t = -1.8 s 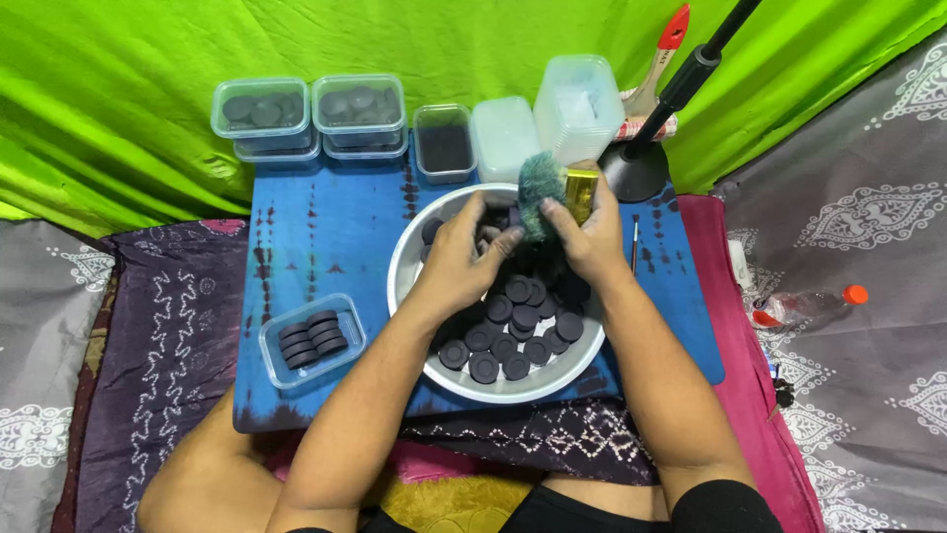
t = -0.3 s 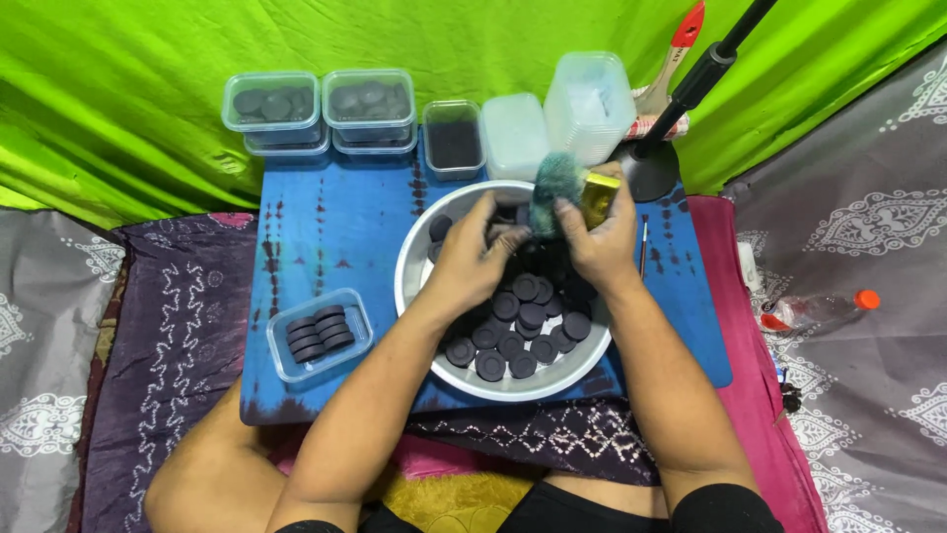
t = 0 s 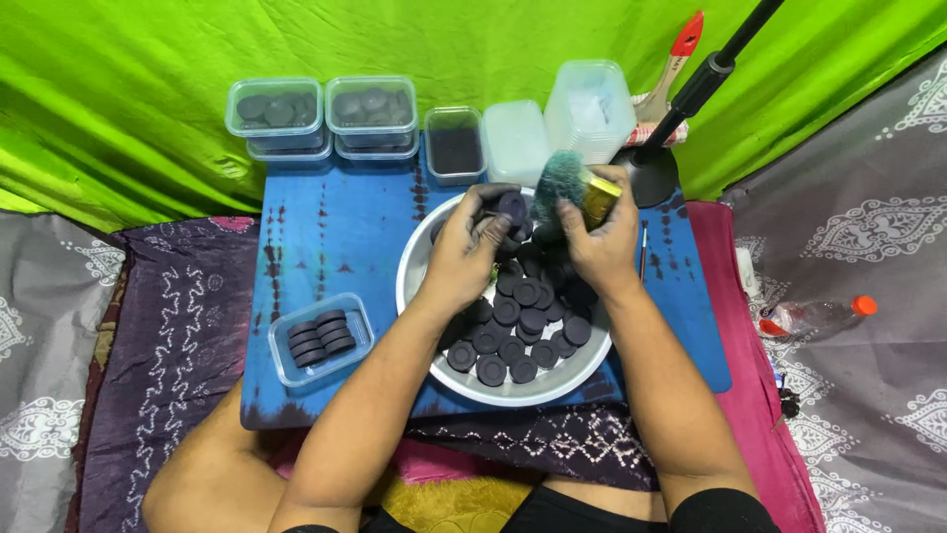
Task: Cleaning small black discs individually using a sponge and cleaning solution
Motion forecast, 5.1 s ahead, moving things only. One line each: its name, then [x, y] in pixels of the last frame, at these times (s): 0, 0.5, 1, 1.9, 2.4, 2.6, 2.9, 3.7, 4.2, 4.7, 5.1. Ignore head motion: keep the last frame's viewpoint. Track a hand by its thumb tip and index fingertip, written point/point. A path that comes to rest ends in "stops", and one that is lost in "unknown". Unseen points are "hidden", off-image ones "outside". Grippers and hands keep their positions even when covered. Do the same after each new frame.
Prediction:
green scouring pad with gold block: [577, 192] [571, 208] [571, 205] [571, 201] [570, 193] [570, 201] [556, 206] [590, 187] [549, 210] [573, 197] [552, 218]
left hand: [501, 211]/[507, 185] [518, 221]/[511, 186] [526, 226]/[512, 188] [528, 223]/[515, 190] [524, 225]/[513, 189] [525, 224]/[515, 190] [518, 221]/[508, 187] [510, 211]/[512, 181] [494, 204]/[503, 176] [520, 218]/[514, 194] [509, 207]/[491, 175]
right hand: [563, 197]/[586, 170] [540, 233]/[563, 198] [547, 221]/[570, 192] [546, 219]/[570, 189] [543, 215]/[557, 183] [538, 224]/[557, 190] [540, 228]/[555, 199] [559, 208]/[582, 176] [533, 231]/[548, 193] [560, 205]/[583, 172] [546, 227]/[557, 206]

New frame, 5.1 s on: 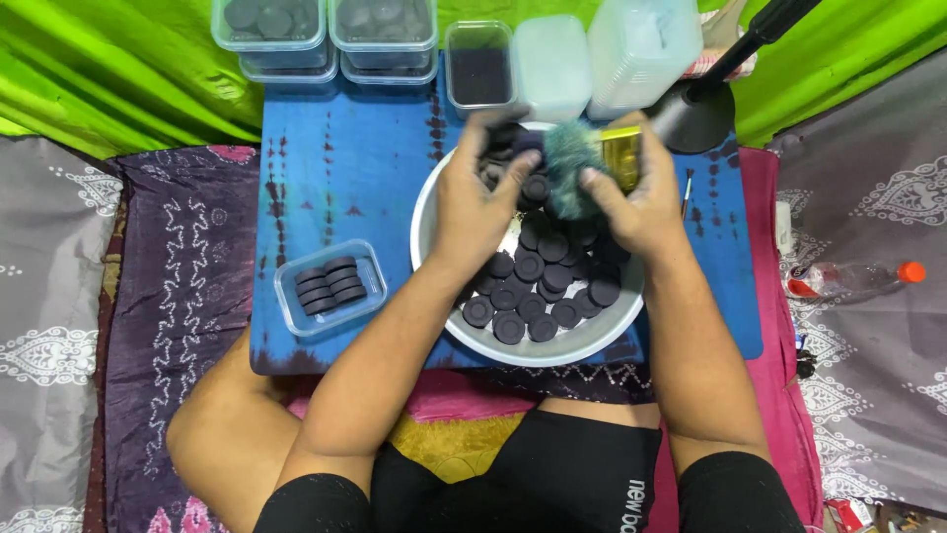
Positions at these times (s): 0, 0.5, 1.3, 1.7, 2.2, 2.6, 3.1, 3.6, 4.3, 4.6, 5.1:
green scouring pad with gold block: [589, 164] [611, 148] [614, 145] [603, 154] [614, 144] [591, 159] [604, 147] [604, 153] [606, 146] [596, 165] [583, 179]
small stack of black discs: [527, 148] [543, 163] [543, 164] [534, 154] [544, 166] [529, 150] [538, 168] [532, 161] [536, 152] stops
left hand: [542, 151]/[524, 110] [554, 166]/[542, 126] [556, 175]/[539, 136] [552, 163]/[529, 118] [563, 174]/[553, 147] [543, 159]/[525, 117] [556, 164]/[553, 137] [555, 165]/[550, 137] [558, 167]/[542, 122] [548, 157]/[545, 125] [538, 156]/[539, 122]
right hand: [581, 176]/[595, 150] [595, 158]/[614, 134] [598, 151]/[622, 125] [594, 162]/[612, 138] [604, 152]/[625, 125] [581, 167]/[599, 144] [596, 152]/[616, 125] [596, 159]/[612, 136] [589, 161]/[611, 117] [580, 180]/[600, 136] [568, 198]/[597, 153]

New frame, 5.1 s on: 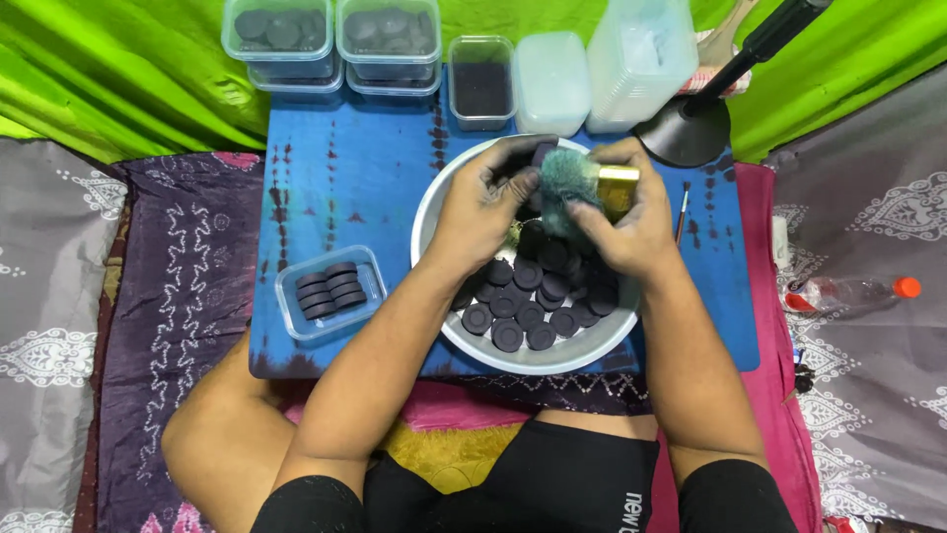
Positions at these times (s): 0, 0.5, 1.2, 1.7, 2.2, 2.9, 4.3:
green scouring pad with gold block: [584, 188] [611, 156] [595, 176] [599, 226] [516, 463] [517, 440] [518, 444]
small stack of black discs: [539, 158] [553, 171] [540, 162] [535, 239] [471, 444] [466, 458] [469, 436]
left hand: [540, 165]/[542, 132] [567, 182]/[560, 148] [552, 170]/[549, 144] [549, 255]/[547, 218] [482, 469]/[484, 425] [478, 484]/[476, 437] [482, 453]/[481, 409]
right hand: [569, 206]/[598, 163] [593, 164]/[619, 134] [585, 187]/[602, 163] [585, 237]/[611, 204] [502, 478]/[521, 459] [510, 458]/[528, 435] [506, 460]/[530, 440]

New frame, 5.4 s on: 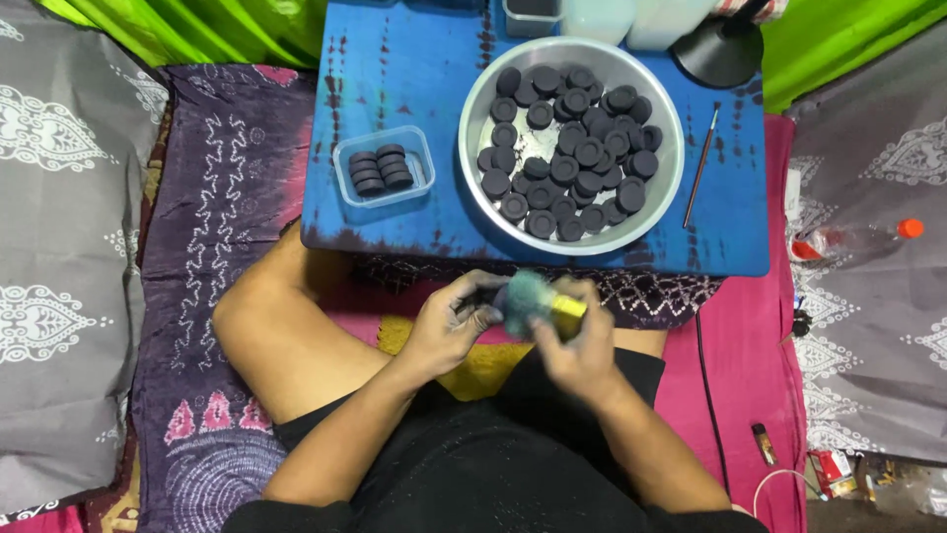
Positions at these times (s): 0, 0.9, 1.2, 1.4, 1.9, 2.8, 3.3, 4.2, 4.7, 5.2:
green scouring pad with gold block: [539, 305] [565, 308] [563, 305] [536, 317] [564, 301] [526, 322] [571, 305] [539, 315] [574, 304] [544, 321]
small stack of black discs: [497, 301] [511, 303] [507, 304] [495, 289] [517, 306] [496, 283] [517, 316] [494, 287] [511, 311] [497, 294]
left hand: [510, 309]/[509, 281] [523, 312]/[528, 287] [519, 316]/[518, 287] [504, 293]/[504, 267] [531, 323]/[530, 283] [503, 293]/[507, 268] [532, 335]/[531, 302] [499, 289]/[500, 268] [527, 321]/[526, 298] [512, 302]/[509, 277]
right hand: [533, 320]/[553, 301] [558, 313]/[580, 300] [554, 312]/[578, 300] [529, 326]/[548, 316] [549, 307]/[577, 297] [519, 334]/[533, 315] [566, 312]/[589, 302] [530, 323]/[555, 305] [563, 310]/[591, 299] [529, 331]/[550, 315]

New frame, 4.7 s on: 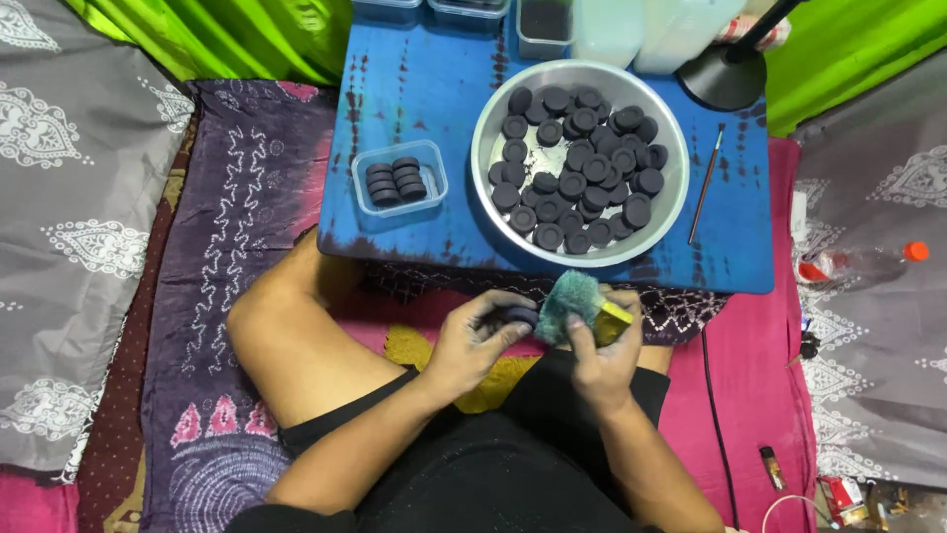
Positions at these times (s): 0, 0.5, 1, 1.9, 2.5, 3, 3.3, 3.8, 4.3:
green scouring pad with gold block: [582, 311] [551, 327] [566, 321] [543, 320] [574, 308] [547, 330] [552, 338] [625, 351] [597, 352]
small stack of black discs: [519, 315] [507, 298] [515, 306] [497, 293] [512, 306] [502, 302] [514, 306] [577, 336] [573, 313]
left hand: [535, 326]/[534, 303] [521, 307]/[518, 282] [528, 314]/[525, 288] [503, 302]/[492, 272] [521, 320]/[514, 286] [511, 309]/[508, 285] [525, 316]/[525, 291] [584, 345]/[579, 321] [579, 324]/[577, 299]
right hand: [571, 316]/[598, 306] [537, 336]/[558, 321] [553, 328]/[577, 318] [532, 334]/[550, 320] [561, 316]/[589, 303] [535, 340]/[557, 325] [535, 347]/[560, 332] [614, 358]/[642, 346] [582, 361]/[605, 348]

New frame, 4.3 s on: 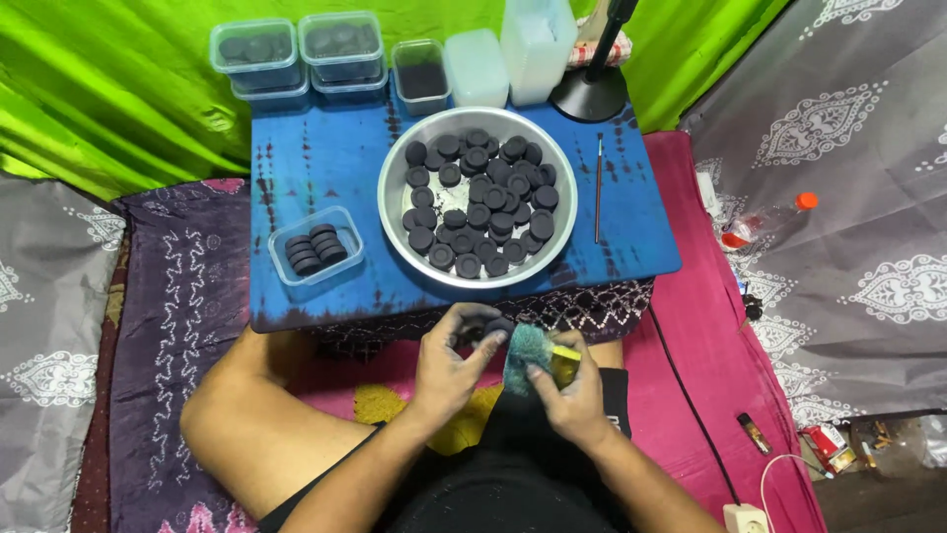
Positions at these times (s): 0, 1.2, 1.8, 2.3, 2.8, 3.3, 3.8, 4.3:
green scouring pad with gold block: [539, 358] [550, 335] [536, 330] [539, 338] [531, 340] [536, 335] [521, 343] [525, 340]
right hand: [527, 370]/[545, 352] [542, 344]/[564, 329] [531, 343]/[542, 320] [524, 346]/[538, 326] [518, 352]/[523, 329] [520, 341]/[522, 324] [510, 351]/[511, 335] [512, 343]/[514, 325]

